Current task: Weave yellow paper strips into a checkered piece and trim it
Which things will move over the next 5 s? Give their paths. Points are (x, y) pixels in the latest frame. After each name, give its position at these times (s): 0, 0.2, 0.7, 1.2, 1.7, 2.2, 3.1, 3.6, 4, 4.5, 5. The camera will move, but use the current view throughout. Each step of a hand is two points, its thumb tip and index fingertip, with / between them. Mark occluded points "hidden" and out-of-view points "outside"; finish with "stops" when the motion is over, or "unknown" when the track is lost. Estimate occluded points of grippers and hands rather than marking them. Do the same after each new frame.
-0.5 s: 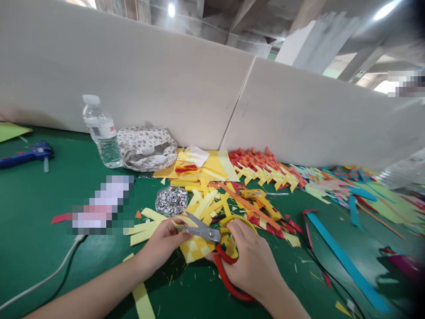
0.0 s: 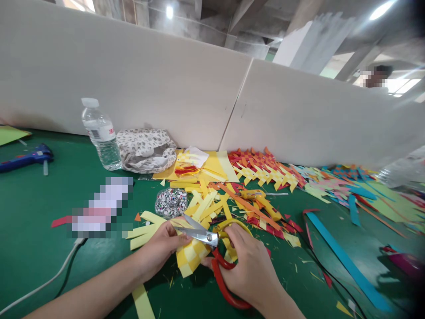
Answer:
scissors with red and yellow handles: (216, 242) (216, 244) (218, 243) (243, 223) (252, 224) (254, 226) (244, 240) (235, 240) (217, 236) (214, 238) (215, 241)
yellow checkered woven paper piece: (191, 255) (191, 257) (192, 254) (196, 254) (202, 237) (198, 244) (205, 280) (199, 229) (194, 240) (197, 249) (197, 253)
left hand: (195, 238)/(197, 230) (195, 239)/(199, 230) (196, 235)/(194, 231) (201, 236)/(191, 238) (195, 234)/(193, 235) (196, 249)/(208, 256) (205, 249)/(202, 255) (189, 218)/(186, 220) (187, 217)/(185, 219) (193, 224)/(190, 227) (194, 224)/(190, 227)
right hand: (213, 256)/(224, 243) (212, 256)/(223, 245) (213, 255)/(227, 252) (222, 234)/(233, 234) (227, 224)/(239, 229) (227, 237)/(236, 233) (222, 254)/(226, 245) (220, 241)/(232, 230) (211, 248)/(221, 233) (208, 252)/(218, 237) (208, 254)/(224, 254)

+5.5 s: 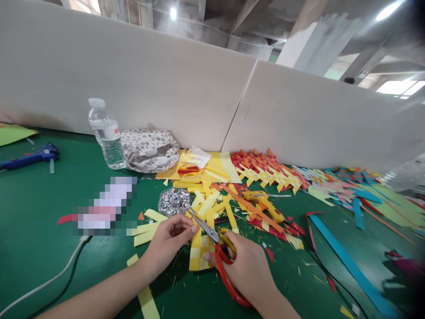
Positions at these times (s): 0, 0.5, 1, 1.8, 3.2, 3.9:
scissors with red and yellow handles: (218, 241) (222, 238) (219, 241) (219, 242) (238, 241) (221, 238)
right hand: (213, 251)/(229, 254) (216, 249)/(226, 238) (212, 253)/(225, 247) (211, 255)/(229, 255) (221, 241)/(236, 234) (215, 250)/(226, 238)

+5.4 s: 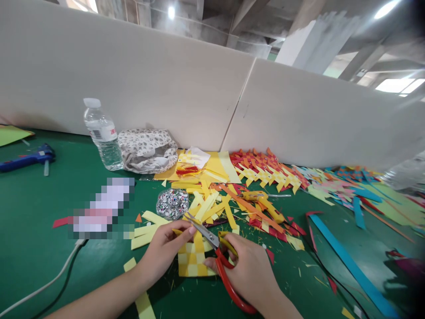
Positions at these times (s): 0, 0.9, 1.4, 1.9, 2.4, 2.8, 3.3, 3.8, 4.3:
scissors with red and yellow handles: (218, 245) (220, 244) (218, 246) (218, 246) (218, 245) (218, 246) (218, 247) (236, 237) (237, 234)
left hand: (197, 229)/(198, 237) (194, 227)/(196, 235) (193, 228)/(197, 233) (195, 230)/(198, 234) (195, 229)/(198, 232) (196, 229)/(199, 233) (197, 231)/(198, 238) (199, 229)/(198, 239) (203, 239)/(195, 242)
right hand: (211, 258)/(231, 258) (213, 256)/(225, 245) (211, 257)/(227, 253) (209, 259)/(230, 259) (209, 258)/(231, 259) (209, 257)/(230, 259) (209, 258)/(232, 261) (216, 246)/(229, 244) (217, 242)/(228, 238)

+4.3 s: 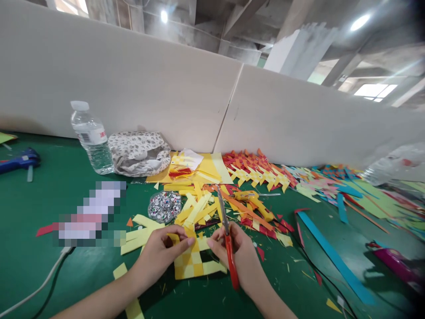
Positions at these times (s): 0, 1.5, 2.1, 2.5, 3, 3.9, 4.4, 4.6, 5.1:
scissors with red and yellow handles: (227, 233) (210, 246) (210, 246) (215, 242) (210, 245) (210, 248) (210, 248) (223, 241) (223, 239)
yellow checkered woven paper piece: (189, 260) (187, 255) (188, 254) (188, 250) (191, 251) (191, 255) (191, 255) (189, 254) (185, 270)
left hand: (195, 239)/(187, 243) (185, 230)/(180, 231) (184, 229)/(177, 233) (184, 226)/(178, 231) (186, 231)/(183, 228) (187, 235)/(184, 233) (187, 234)/(185, 232) (186, 229)/(181, 233) (194, 233)/(190, 249)
right hand: (208, 242)/(219, 238) (198, 264)/(215, 250) (197, 267)/(217, 256) (203, 261)/(216, 244) (200, 262)/(214, 244) (198, 268)/(215, 253) (196, 269)/(216, 257) (202, 256)/(222, 251) (203, 254)/(214, 246)

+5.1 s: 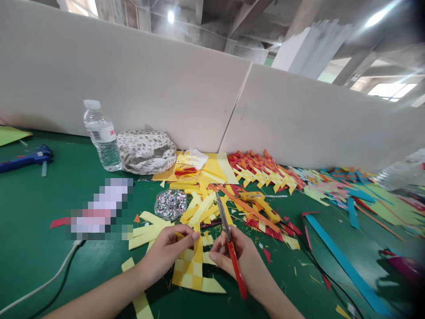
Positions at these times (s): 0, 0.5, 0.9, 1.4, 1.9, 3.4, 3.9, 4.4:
scissors with red and yellow handles: (229, 239) (253, 224) (262, 222) (250, 227) (249, 228) (246, 233) stops
yellow checkered woven paper piece: (189, 269) (205, 234) (197, 215) (208, 236) (210, 239) (215, 259) (215, 253) (215, 253)
left hand: (201, 232)/(197, 247) (200, 232)/(197, 232) (191, 225)/(188, 222) (193, 235)/(201, 240) (197, 234)/(196, 223) (162, 216)/(153, 223) unknown
right hand: (210, 253)/(220, 246) (227, 229)/(239, 229) (237, 223)/(243, 231) (223, 233)/(236, 232) (225, 230)/(235, 230) (222, 254)/(225, 229) unknown

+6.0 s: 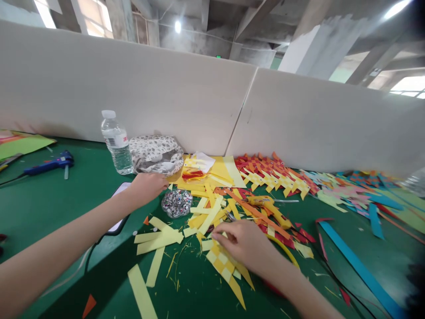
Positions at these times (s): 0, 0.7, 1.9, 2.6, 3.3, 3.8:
yellow checkered woven paper piece: (222, 260) (221, 261) (213, 259) (248, 262) (221, 260) hidden
left hand: (165, 184)/(166, 188) (192, 194)/(191, 198) (168, 199)/(163, 204) (170, 192)/(171, 196) (176, 197)/(175, 202) (176, 194)/(175, 200)
right hand: (215, 236)/(211, 240) (221, 257)/(217, 261) (236, 243)/(238, 240) (249, 236)/(243, 245) (216, 252)/(210, 254) (210, 262)/(199, 261)

